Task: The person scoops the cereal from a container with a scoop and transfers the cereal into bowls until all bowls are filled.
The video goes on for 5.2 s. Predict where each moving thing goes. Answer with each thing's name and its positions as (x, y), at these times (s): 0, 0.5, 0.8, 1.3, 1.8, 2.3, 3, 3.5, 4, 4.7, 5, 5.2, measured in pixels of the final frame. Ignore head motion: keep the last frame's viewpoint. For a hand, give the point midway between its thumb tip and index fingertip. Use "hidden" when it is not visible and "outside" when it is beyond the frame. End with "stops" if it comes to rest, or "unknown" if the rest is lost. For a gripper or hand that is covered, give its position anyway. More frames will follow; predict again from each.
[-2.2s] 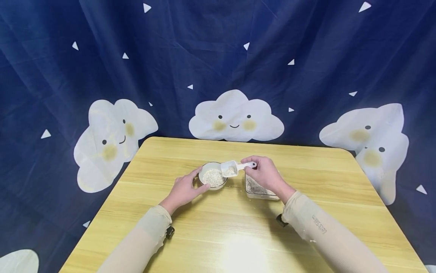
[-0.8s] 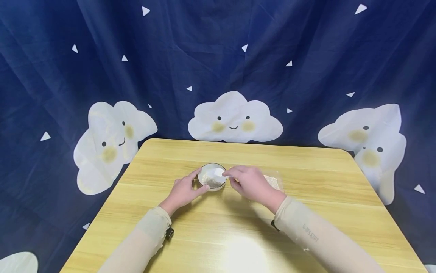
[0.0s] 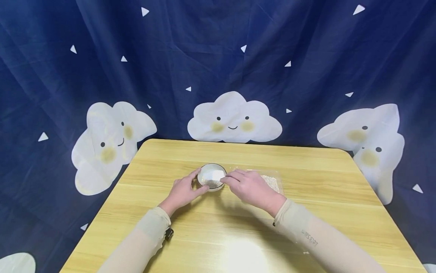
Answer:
white plastic scoop: (216, 176) (237, 163) (270, 166) (289, 178) (283, 179) (276, 178) (270, 176) (264, 175) (265, 179) (265, 183) stops
left hand: (203, 178) (203, 178) (203, 178) (202, 179) (210, 176) (244, 182) (247, 180) stops
right hand: (224, 182) (250, 164) (283, 167) (301, 177) (295, 179) (287, 176) (280, 174) (274, 173) (274, 177) (275, 184) stops

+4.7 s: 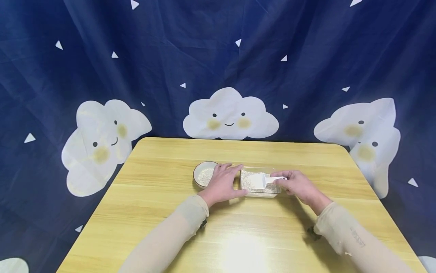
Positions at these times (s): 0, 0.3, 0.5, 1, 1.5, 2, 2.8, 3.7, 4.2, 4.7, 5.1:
white plastic scoop: (262, 180) (261, 181) (261, 180) (271, 174) (276, 166) (261, 162) (228, 169) (222, 173) (225, 170) (225, 167) (218, 166)
left hand: (245, 179) (245, 178) (245, 178) (244, 179) (214, 173) (199, 177) stops
right hand: (272, 181) (270, 182) (272, 181) (284, 177) (290, 172) (276, 166) (240, 168) (231, 171) (233, 169) (231, 166) (228, 170)

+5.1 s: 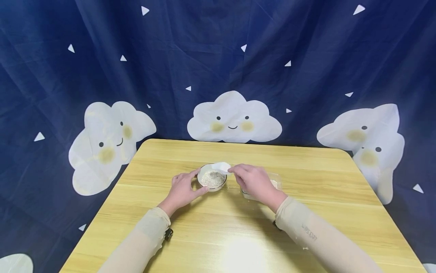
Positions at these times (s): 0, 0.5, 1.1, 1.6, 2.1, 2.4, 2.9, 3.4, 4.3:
white plastic scoop: (222, 168) (237, 165) (272, 176) (277, 183) (276, 184) (276, 185) (278, 183) (272, 183) (268, 184)
left hand: (203, 179) (202, 179) (204, 179) (225, 179) (249, 180) (251, 180) (253, 179) (251, 181) (251, 186)
right hand: (231, 172) (247, 166) (284, 176) (289, 183) (288, 183) (288, 184) (289, 182) (282, 182) (277, 185)

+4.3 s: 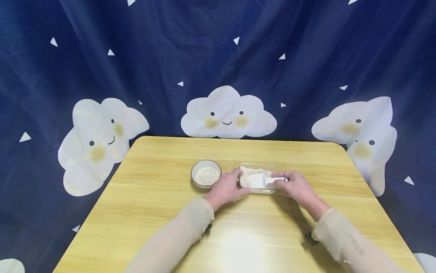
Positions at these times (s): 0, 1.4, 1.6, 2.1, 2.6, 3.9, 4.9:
white plastic scoop: (262, 180) (268, 172) (274, 165) (267, 163) (254, 160) (220, 172) (212, 167)
left hand: (246, 182) (242, 179) (242, 179) (239, 178) (199, 175) unknown
right hand: (272, 181) (279, 177) (286, 174) (281, 169) (267, 165) (229, 171) (218, 167)

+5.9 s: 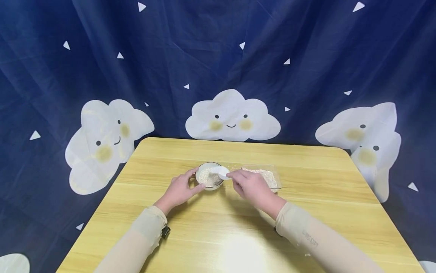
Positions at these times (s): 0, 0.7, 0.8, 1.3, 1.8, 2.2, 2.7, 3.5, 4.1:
white plastic scoop: (220, 172) (246, 162) (254, 162) (283, 169) (281, 169) (279, 170) (273, 170) (266, 172) (262, 174)
left hand: (200, 177) (200, 177) (200, 177) (213, 173) (243, 180) stops
right hand: (230, 178) (258, 165) (267, 164) (294, 168) (291, 167) (287, 168) (279, 168) (276, 172) (272, 175)

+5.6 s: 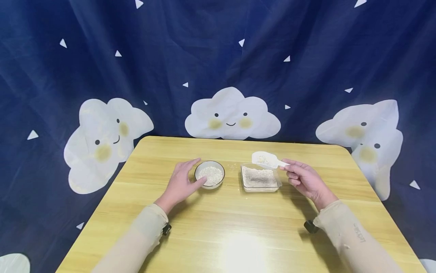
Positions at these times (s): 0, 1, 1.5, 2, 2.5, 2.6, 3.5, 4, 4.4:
white plastic scoop: (269, 160) (240, 168) (227, 170) (226, 171) (225, 172) (224, 172) (218, 172) (219, 172) (223, 171)
right hand: (284, 165) (253, 167) (239, 169) (236, 169) (234, 170) (233, 170) (227, 170) (228, 170) (232, 169)

